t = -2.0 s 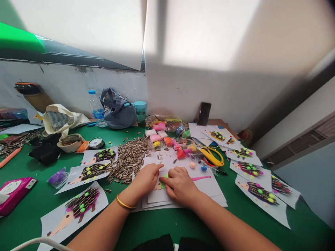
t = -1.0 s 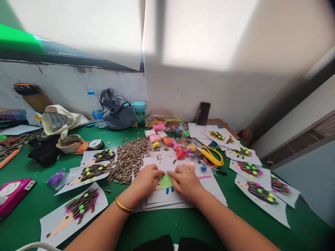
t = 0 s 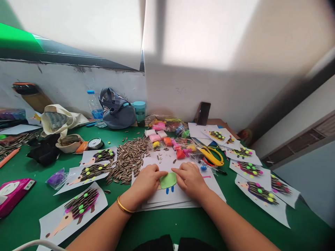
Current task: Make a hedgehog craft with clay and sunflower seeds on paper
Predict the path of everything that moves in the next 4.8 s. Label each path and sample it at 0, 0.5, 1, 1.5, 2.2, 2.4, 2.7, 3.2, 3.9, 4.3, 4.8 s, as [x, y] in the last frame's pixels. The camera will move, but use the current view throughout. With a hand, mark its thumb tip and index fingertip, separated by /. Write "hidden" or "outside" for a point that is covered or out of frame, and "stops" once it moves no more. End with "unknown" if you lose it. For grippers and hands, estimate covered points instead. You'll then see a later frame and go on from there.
left hand: [159, 178]/[168, 173] [160, 178]/[170, 172] [160, 178]/[170, 172] [159, 177]/[169, 172] [157, 174]/[166, 170] [157, 173]/[165, 168] stops
right hand: [177, 176]/[170, 171] [179, 173]/[173, 169] [180, 177]/[173, 174] [183, 179]/[174, 176] [184, 188]/[174, 187] [181, 189]/[172, 188] [176, 191]/[167, 189] [176, 192]/[167, 192] [170, 196]/[162, 192] [169, 192]/[161, 186] [166, 187]/[161, 183]

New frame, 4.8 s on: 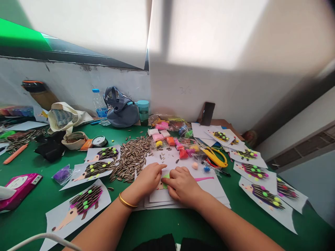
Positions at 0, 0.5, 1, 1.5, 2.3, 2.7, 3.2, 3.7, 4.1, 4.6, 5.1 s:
left hand: [159, 172]/[167, 166] [159, 172]/[167, 166] [159, 172]/[166, 168] [158, 175]/[167, 175] stops
right hand: [169, 186]/[164, 182] [169, 184]/[164, 181] [174, 180]/[167, 175] [175, 180]/[168, 175] [176, 177]/[171, 173] [178, 178]/[171, 174] [185, 190]/[175, 186] [184, 190]/[174, 187] [178, 193]/[170, 190] [178, 193]/[169, 187] [177, 193]/[169, 191]

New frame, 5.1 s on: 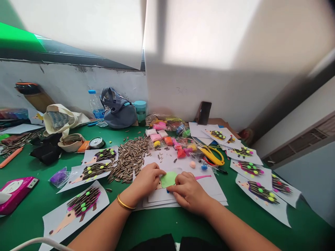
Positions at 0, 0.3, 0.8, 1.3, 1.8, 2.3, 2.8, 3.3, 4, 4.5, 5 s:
right hand: [175, 192]/[167, 191] [176, 191]/[167, 187] [175, 191]/[167, 188] [174, 189]/[166, 182] [173, 188]/[166, 179] [170, 190]/[164, 179] [169, 191]/[163, 180] [169, 191]/[163, 180] [170, 193]/[163, 185] [168, 191]/[164, 178] [171, 188]/[168, 177]

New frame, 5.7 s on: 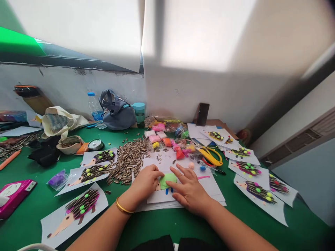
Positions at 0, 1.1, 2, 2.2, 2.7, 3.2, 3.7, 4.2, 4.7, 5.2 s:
white paper card with hedgehog figure: [165, 191] [165, 191] [165, 191] [165, 191] [168, 187] [173, 186] stops
handful of sunflower seeds: hidden [133, 145] [135, 155] [134, 156] [136, 161] [143, 165] [148, 169] [152, 170] [154, 176] [154, 180]
left hand: [156, 177]/[165, 176] [144, 150]/[142, 150] [137, 147]/[135, 148] [136, 148]/[134, 149] [137, 151]/[138, 152] [145, 156]/[146, 157] [152, 159]/[154, 158] [157, 161]/[159, 160] [163, 163]/[161, 168] [164, 164]/[161, 168]
right hand: [173, 193]/[167, 184] [181, 179]/[177, 168] [183, 179]/[176, 170] [183, 177]/[176, 169] [185, 173]/[178, 167] [188, 172]/[180, 167] [177, 189]/[169, 186] [175, 188]/[167, 184] [164, 166]/[160, 165] [164, 164]/[163, 163]

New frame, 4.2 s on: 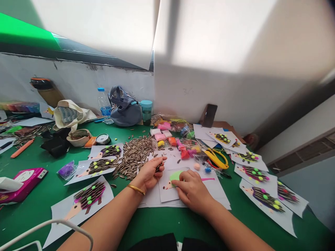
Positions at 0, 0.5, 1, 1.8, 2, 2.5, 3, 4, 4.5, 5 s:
handful of sunflower seeds: [158, 167] [160, 174] [160, 177] [163, 177] [163, 176] [162, 178] hidden hidden hidden hidden
single striped sunflower seed: hidden [167, 166] [169, 161] [170, 165] [169, 166] [167, 167] [170, 161] [168, 162] [177, 166] [176, 166]
left hand: [163, 158]/[165, 158] [169, 161]/[167, 166] [171, 162]/[167, 166] [172, 166]/[169, 170] [171, 170]/[169, 170] [170, 170]/[168, 171] [166, 165]/[165, 170] [163, 170]/[164, 173] [164, 168]/[166, 169] [164, 169]/[167, 168]
right hand: [180, 187]/[172, 182] [171, 165]/[166, 163] [170, 162]/[169, 161] [172, 165]/[169, 164] [172, 167]/[168, 166] [170, 168]/[168, 169] [173, 161]/[170, 163] [171, 163]/[169, 164] [180, 163]/[177, 164] [178, 165]/[175, 165]

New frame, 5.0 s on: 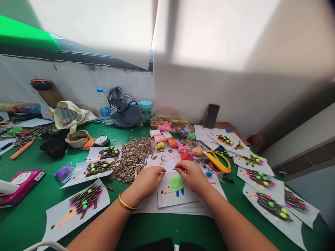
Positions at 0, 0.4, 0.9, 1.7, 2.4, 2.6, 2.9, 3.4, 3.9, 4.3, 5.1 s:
single striped sunflower seed: [175, 169] [174, 177] stops
left hand: [163, 173]/[166, 171] [164, 177]/[168, 178] [164, 180]/[169, 179] [163, 179]/[169, 177] [164, 179]/[169, 178] [164, 179]/[170, 178] [163, 179]/[169, 177] [164, 179]/[170, 178] [164, 177]/[170, 175] [165, 172]/[169, 170] [171, 169]/[178, 167]
right hand: [178, 169]/[174, 168] [178, 177]/[173, 177] [177, 179]/[172, 179] [175, 180]/[172, 182] [175, 181]/[172, 184] [175, 181]/[171, 182] [176, 182]/[171, 178] [174, 181]/[172, 183] [176, 181]/[171, 176] [177, 176]/[173, 173] [169, 176]/[166, 179]

